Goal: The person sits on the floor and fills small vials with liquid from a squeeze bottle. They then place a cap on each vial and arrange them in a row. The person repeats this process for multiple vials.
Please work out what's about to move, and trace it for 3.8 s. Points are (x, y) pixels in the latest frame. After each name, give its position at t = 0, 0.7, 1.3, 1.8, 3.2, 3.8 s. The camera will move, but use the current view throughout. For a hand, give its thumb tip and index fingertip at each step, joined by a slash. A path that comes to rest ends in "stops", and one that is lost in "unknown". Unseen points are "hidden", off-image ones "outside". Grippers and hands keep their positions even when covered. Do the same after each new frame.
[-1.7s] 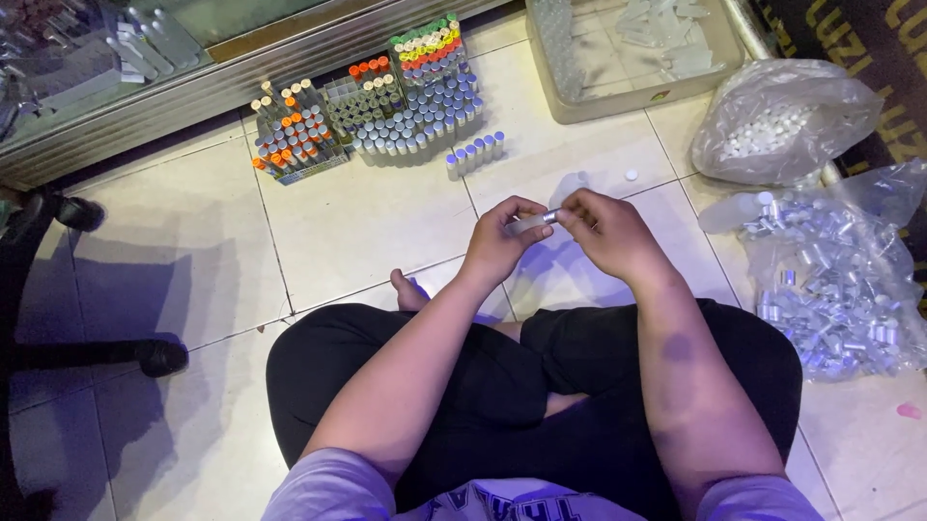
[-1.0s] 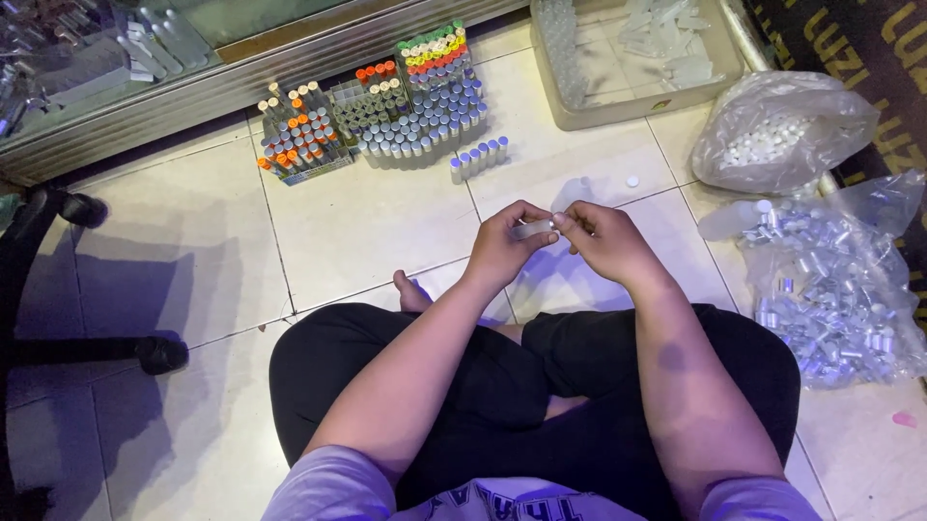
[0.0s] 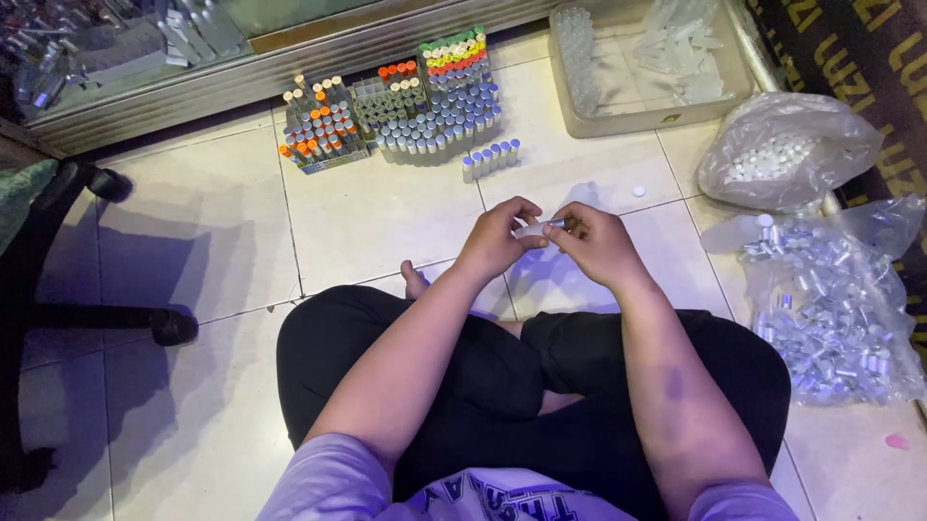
small frosted vial: (533, 230) (504, 197) (458, 169) stops
silver vial cap: (558, 224) (509, 190) (457, 163) stops
left hand: (542, 242)/(537, 216) (418, 193)/(410, 185) (420, 190)/(409, 180) (431, 192)/(417, 185) (418, 162)/(424, 174) (428, 218)/(444, 225)
right hand: (550, 233)/(553, 225) (508, 205)/(505, 190) (459, 176)/(455, 161) (459, 174)/(456, 162) (509, 129)/(502, 153) (553, 240)/(530, 234)

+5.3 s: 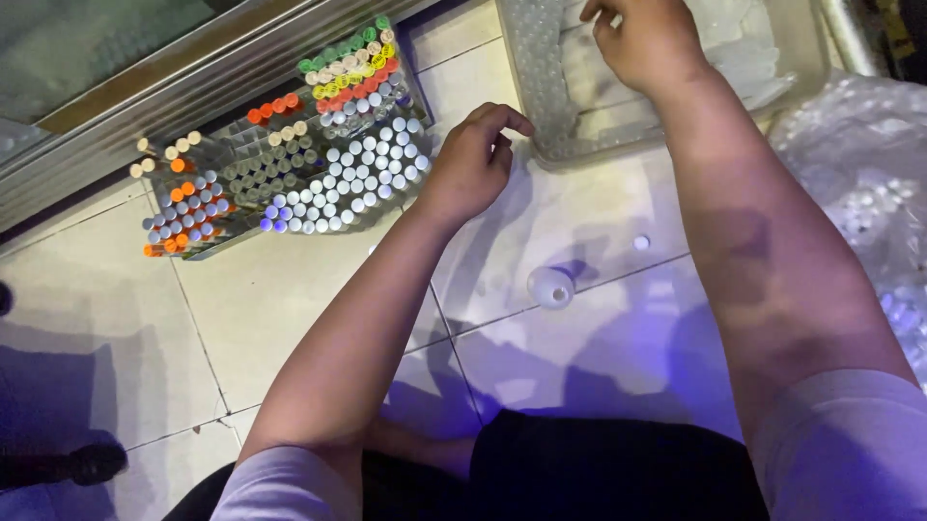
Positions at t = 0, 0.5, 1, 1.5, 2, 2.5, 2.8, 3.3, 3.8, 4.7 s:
small frosted vial: hidden hidden (608, 25) (590, 183) (474, 369) (404, 327) (411, 326) (429, 347) (440, 379) (444, 385)
white plastic squeeze bottle: (550, 287) (550, 287) (550, 287) (550, 287) (550, 287) (550, 287) (551, 297) (528, 357) (500, 383) (506, 385)
left hand: (497, 151)/(530, 137) (500, 113)/(521, 110) (502, 131)/(523, 127) (521, 234)/(534, 211) (492, 388)/(496, 375) (427, 340)/(430, 324) (426, 341)/(435, 321) (442, 358)/(448, 363) (460, 392)/(463, 391) (469, 398)/(464, 395)

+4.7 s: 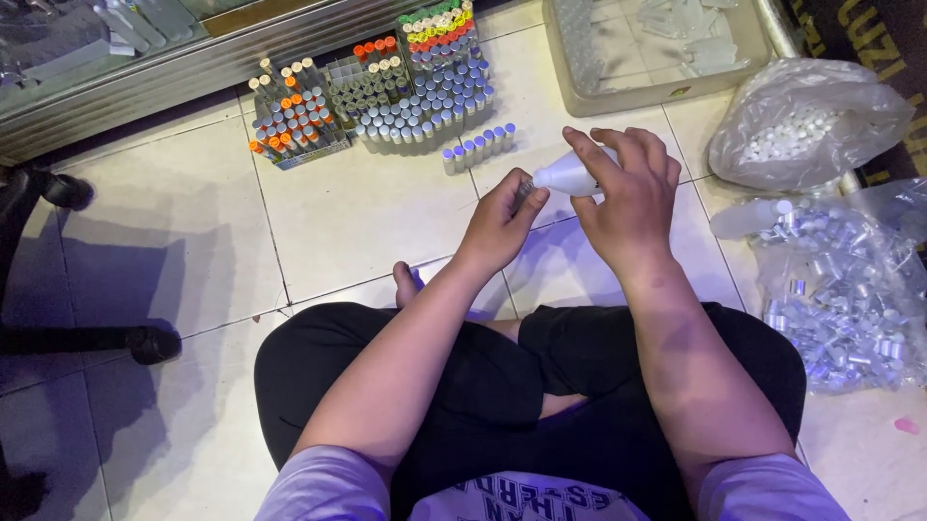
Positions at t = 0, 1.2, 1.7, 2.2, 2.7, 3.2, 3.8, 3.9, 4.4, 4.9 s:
right hand: (581, 190)/(568, 137) (591, 190)/(570, 139) (592, 189)/(570, 137) (593, 189)/(571, 137) (595, 189)/(570, 138) (598, 187)/(571, 137) stops

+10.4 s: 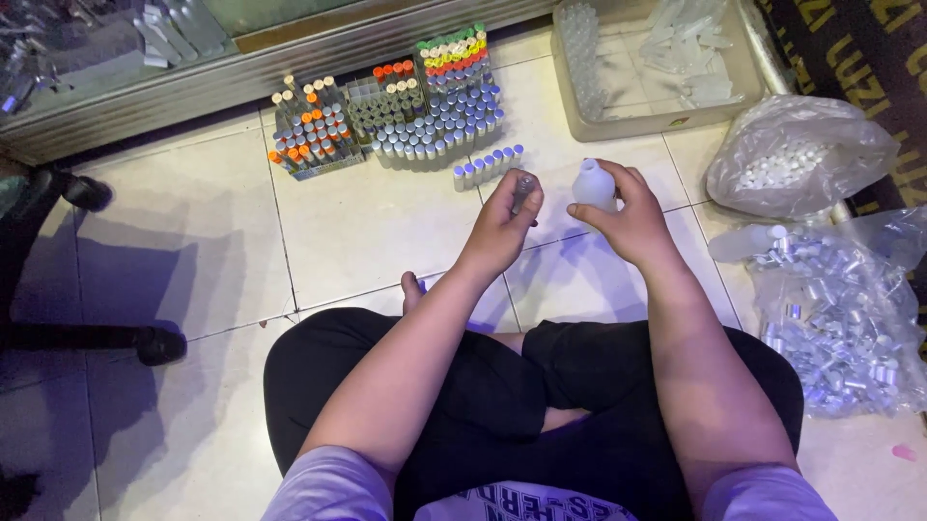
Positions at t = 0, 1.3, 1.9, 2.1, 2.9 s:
small frosted vial: (523, 188) (506, 187) (574, 244) (617, 255) (700, 200)
white plastic squeeze bottle: (594, 188) (585, 208) stops
left hand: (537, 190)/(538, 195) (519, 187)/(526, 184) (591, 253)/(597, 241) (630, 265)/(636, 258) (711, 208)/(716, 203)
right hand: (572, 211)/(591, 161) (598, 247)/(616, 217) (749, 368)/(738, 341) (815, 306)/(807, 292) (764, 166)/(758, 163)

